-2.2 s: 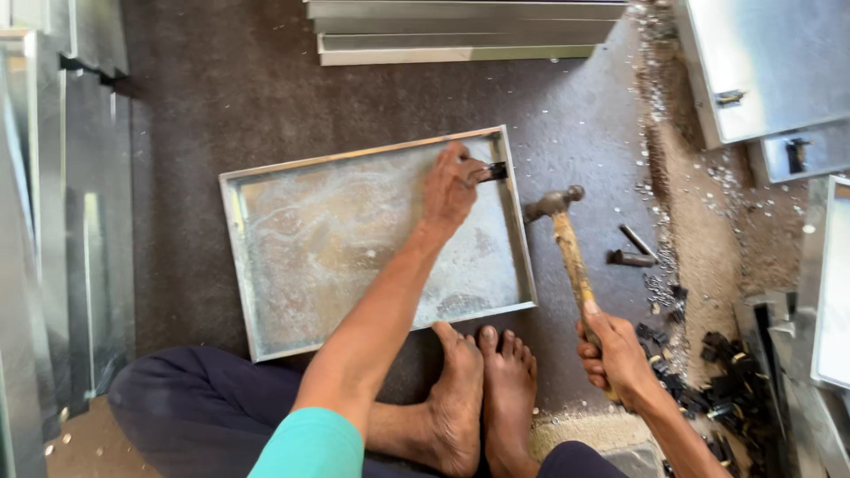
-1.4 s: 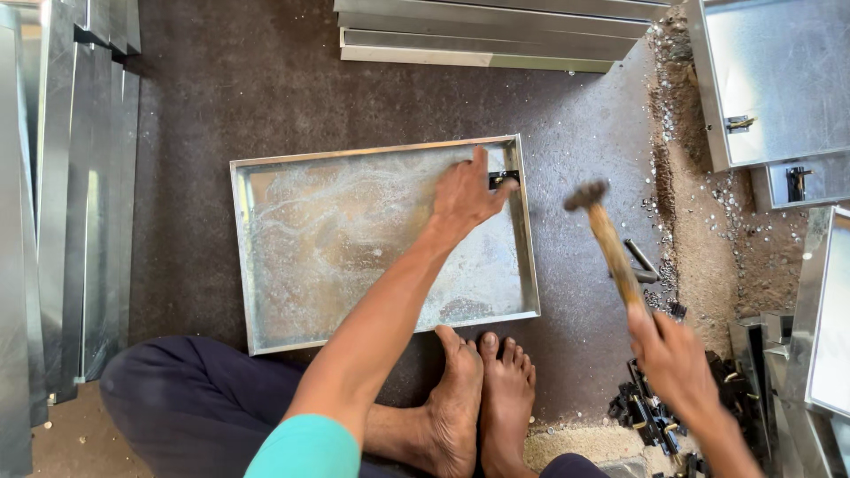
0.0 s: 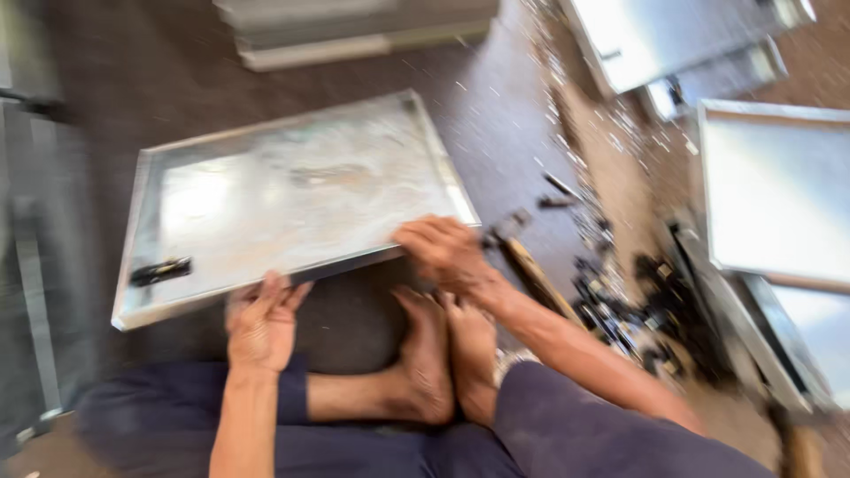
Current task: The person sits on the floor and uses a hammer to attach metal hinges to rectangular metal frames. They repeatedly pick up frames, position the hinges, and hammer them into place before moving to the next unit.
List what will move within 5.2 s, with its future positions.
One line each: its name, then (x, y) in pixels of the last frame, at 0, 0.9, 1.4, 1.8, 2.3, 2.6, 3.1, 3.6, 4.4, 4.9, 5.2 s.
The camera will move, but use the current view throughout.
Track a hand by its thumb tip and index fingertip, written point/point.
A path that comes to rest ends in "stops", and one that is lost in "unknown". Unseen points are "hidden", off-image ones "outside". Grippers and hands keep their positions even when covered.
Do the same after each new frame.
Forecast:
rectangular metal tray frame: (295, 206) (279, 141) stops
wooden-handled hammer: (534, 272) (534, 272) (534, 272) (534, 272) (534, 272) (534, 272) (534, 272) (534, 272) (506, 255) (465, 211) (458, 198)
black metal hinge: hidden hidden (354, 210) (384, 196) (395, 195) (391, 188) (379, 190) (385, 187) (408, 181) (410, 181) (407, 175)
left hand: (276, 284)/(278, 265) (446, 250)/(441, 237) (349, 226)/(342, 204) (375, 208)/(377, 193) (380, 208)/(376, 191) (313, 183)/(312, 179) (374, 203)/(370, 187) (381, 201)/(377, 189) (407, 193)/(401, 183) (405, 189)/(401, 185) (404, 185)/(399, 185)
right hand: (416, 251)/(404, 239) (511, 266)/(507, 257) (538, 159)/(541, 154) (487, 161)/(486, 163) (434, 187)/(430, 169) (440, 190)/(440, 180) (514, 202)/(510, 208) (399, 198)/(412, 196) (519, 282)/(538, 271) (479, 249)/(484, 269) (466, 233)/(476, 256)

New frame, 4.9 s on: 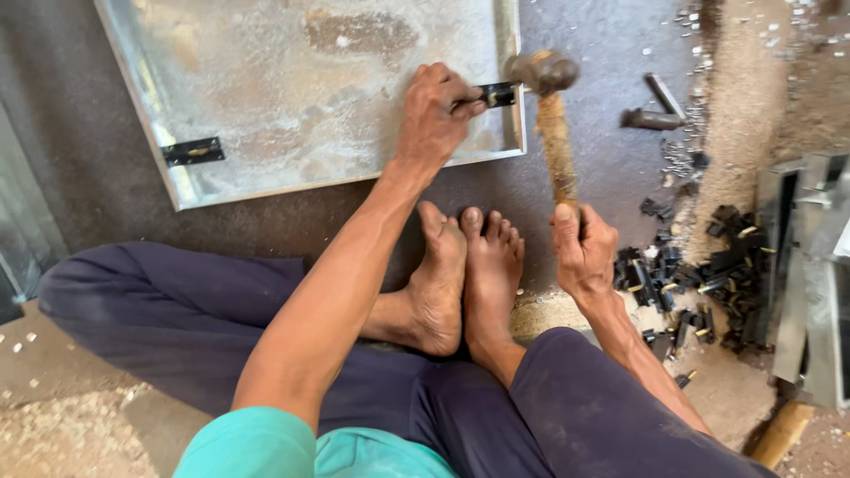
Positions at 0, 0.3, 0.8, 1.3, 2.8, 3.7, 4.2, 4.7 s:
wooden-handled hammer: (556, 149) (555, 132) (612, 226) (587, 294) (611, 293) (612, 254) (817, 203) (849, 234)
black metal hinge: (494, 96) (494, 88) (508, 103) (523, 119) stops
thick dark metal punch: (652, 119) (652, 119) (652, 119) (652, 119) (662, 166) (525, 92) (535, 94) (528, 104)
thin steel rod punch: (663, 94) (663, 94) (663, 94) (679, 126) (658, 68) stops
left hand: (482, 101)/(478, 93) (482, 96)/(475, 94) (493, 108)/(493, 91) (651, 114)/(665, 105) (654, 178)/(666, 144) (503, 104)/(518, 76) (497, 101)/(522, 86) (501, 111)/(521, 88)
right hand: (564, 208)/(559, 229) (556, 190)/(556, 214) (607, 274)/(600, 294) (588, 337)/(588, 346) (616, 336)/(607, 351) (615, 301)/(605, 328) (727, 283)/(680, 276) (703, 251)/(672, 246)

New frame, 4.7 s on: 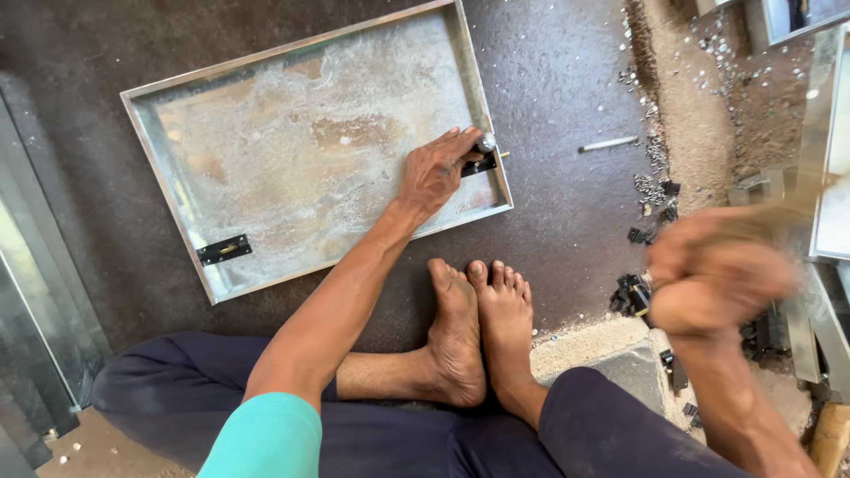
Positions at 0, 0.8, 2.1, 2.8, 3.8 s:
rectangular metal tray frame: (319, 150) (319, 150) (319, 150) (337, 145) (338, 153)
wooden-handled hammer: (790, 212) (628, 277) (628, 277) (628, 277) (542, 201)
black metal hinge: (478, 163) (500, 169) (479, 129) stops
thick dark metal punch: (485, 143) (561, 293) stops
left hand: (467, 150)/(480, 128) (477, 179)/(473, 162) (449, 245)/(429, 230) (447, 214)/(428, 204) (450, 218)/(438, 211)
right hand: (664, 250)/(640, 249) (665, 196)/(674, 192) (559, 277)/(561, 266) (600, 264)/(626, 244) (556, 255)/(563, 281)

